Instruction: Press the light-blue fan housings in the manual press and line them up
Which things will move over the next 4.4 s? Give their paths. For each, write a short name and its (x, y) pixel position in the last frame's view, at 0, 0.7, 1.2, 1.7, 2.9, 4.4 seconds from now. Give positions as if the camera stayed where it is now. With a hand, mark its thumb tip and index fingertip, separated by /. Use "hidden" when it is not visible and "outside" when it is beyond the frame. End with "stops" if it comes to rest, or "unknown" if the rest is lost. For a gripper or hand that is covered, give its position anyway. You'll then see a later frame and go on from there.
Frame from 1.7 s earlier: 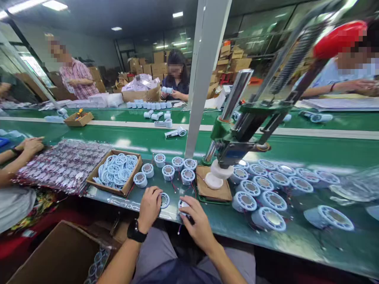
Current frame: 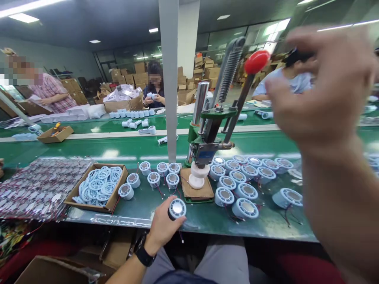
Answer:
press lever with red knob: (245, 93) (238, 100) (282, 176) (252, 97) (245, 93) (245, 93)
light-blue fan housing: (177, 210) (198, 174) (199, 176) (197, 177) (297, 201) (287, 200)
light-blue fan housing: (126, 191) (126, 191) (126, 191) (126, 191) (126, 191) (164, 214)
light-blue slotted ring cover: (177, 207) hidden hidden hidden (300, 198) (290, 197)
light-blue slotted ring cover: hidden hidden hidden hidden (126, 184) (163, 210)
left hand: (181, 216)/(178, 197) (204, 180)/(199, 167) (192, 186)/(184, 167) (148, 190)/(147, 177) (123, 183)/(124, 178) (166, 216)/(160, 203)
right hand: (264, 79)/(269, 46) (250, 45)/(234, 66) (311, 184)/(280, 174) (263, 87)/(267, 59) (288, 190)/(302, 193) (165, 218)/(167, 198)

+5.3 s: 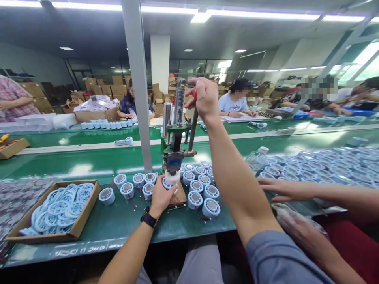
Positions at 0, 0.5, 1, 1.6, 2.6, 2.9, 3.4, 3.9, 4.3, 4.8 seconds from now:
light-blue fan housing: (171, 182) (172, 186) (172, 186) (173, 178) (247, 194) stops
light-blue fan housing: (107, 196) (107, 196) (111, 202) (117, 202) (117, 202) (116, 203) (157, 221) (165, 219) (153, 222) (152, 224)
light-blue slotted ring cover: (169, 181) hidden hidden hidden (248, 192) stops
light-blue slotted ring cover: hidden hidden hidden hidden (122, 224) (116, 225) (114, 225) (126, 221) (152, 218) (152, 221)
left hand: (175, 186)/(169, 177) (161, 196)/(155, 180) (112, 204)/(115, 194) (83, 192)/(85, 191) (115, 233)/(122, 226) (120, 230)/(118, 224) (112, 239)/(117, 219) (130, 227)/(128, 208) (154, 226)/(149, 202) (155, 227)/(152, 211)

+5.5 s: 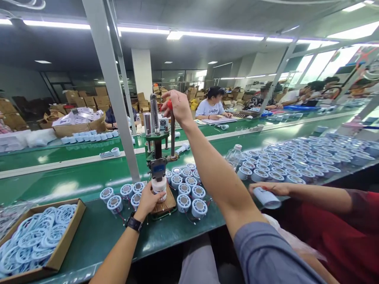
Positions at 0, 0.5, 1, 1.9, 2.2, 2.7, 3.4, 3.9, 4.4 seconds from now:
press lever with red knob: (172, 126) (187, 190) (172, 123) stops
light-blue fan housing: (159, 189) (219, 194) (219, 194) (219, 194) (219, 194) (219, 194) (219, 194) (219, 194) hidden
light-blue slotted ring cover: hidden hidden hidden (112, 239) (110, 244) (99, 247) (101, 239) (77, 237) hidden
light-blue fan housing: (115, 204) (115, 204) (115, 204) (115, 204) (115, 204) (111, 217) (124, 218) (121, 210) (121, 200)
left hand: (164, 192)/(160, 182) (126, 223)/(126, 213) (116, 241)/(121, 232) (99, 244)/(106, 240) (99, 265)/(114, 241) (103, 251)/(100, 236) (106, 242)/(100, 228) (106, 222)/(105, 200) (122, 212)/(125, 194)
right hand: (167, 89)/(160, 98) (205, 225)/(198, 228) (168, 158)/(173, 140) (219, 187)/(228, 179) (147, 213)/(144, 203) (111, 224)/(109, 216) (127, 221)/(120, 215) (122, 218)/(124, 192) (125, 219)/(126, 207)

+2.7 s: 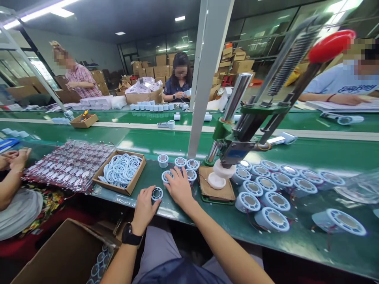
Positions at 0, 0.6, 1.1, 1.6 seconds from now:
light-blue slotted ring cover: (156, 193) (158, 189) (143, 179) hidden
light-blue fan housing: (167, 177) (177, 182) (175, 175) (176, 167)
left hand: (158, 198)/(157, 187) (161, 192)/(158, 181) (162, 178)/(164, 162) (175, 176)/(179, 163)
right hand: (166, 182)/(165, 175) (180, 186)/(174, 178) (175, 182)/(180, 161) (178, 184)/(180, 174)

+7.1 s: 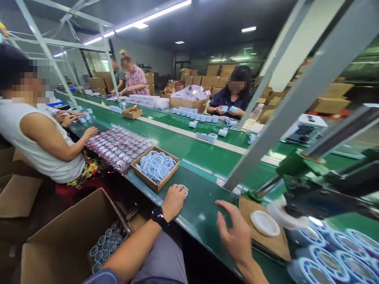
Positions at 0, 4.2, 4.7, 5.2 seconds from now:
bunch of light-blue fan housings: hidden (108, 269) (102, 263) (94, 255)

